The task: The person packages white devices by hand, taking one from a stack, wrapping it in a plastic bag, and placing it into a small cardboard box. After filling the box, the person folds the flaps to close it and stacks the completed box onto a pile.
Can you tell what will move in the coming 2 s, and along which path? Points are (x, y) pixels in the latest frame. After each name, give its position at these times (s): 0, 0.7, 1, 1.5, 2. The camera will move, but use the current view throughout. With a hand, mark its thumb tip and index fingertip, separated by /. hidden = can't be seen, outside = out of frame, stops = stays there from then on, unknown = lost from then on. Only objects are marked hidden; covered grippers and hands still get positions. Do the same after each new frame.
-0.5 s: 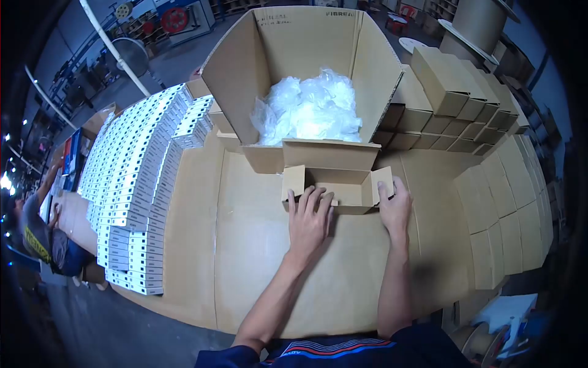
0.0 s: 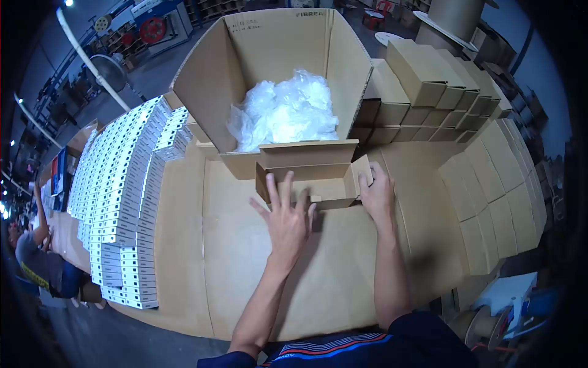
small open cardboard box: (311, 180) (308, 181) (310, 182) (300, 184) (300, 184)
left hand: (311, 206)/(306, 195) (269, 191)/(261, 185) (272, 187)/(261, 179) (223, 249)/(207, 238) (112, 287)/(87, 294)
right hand: (361, 172)/(364, 170) (360, 167)/(361, 164) (366, 164)/(362, 168) (293, 197)/(293, 179) (145, 280)/(128, 268)

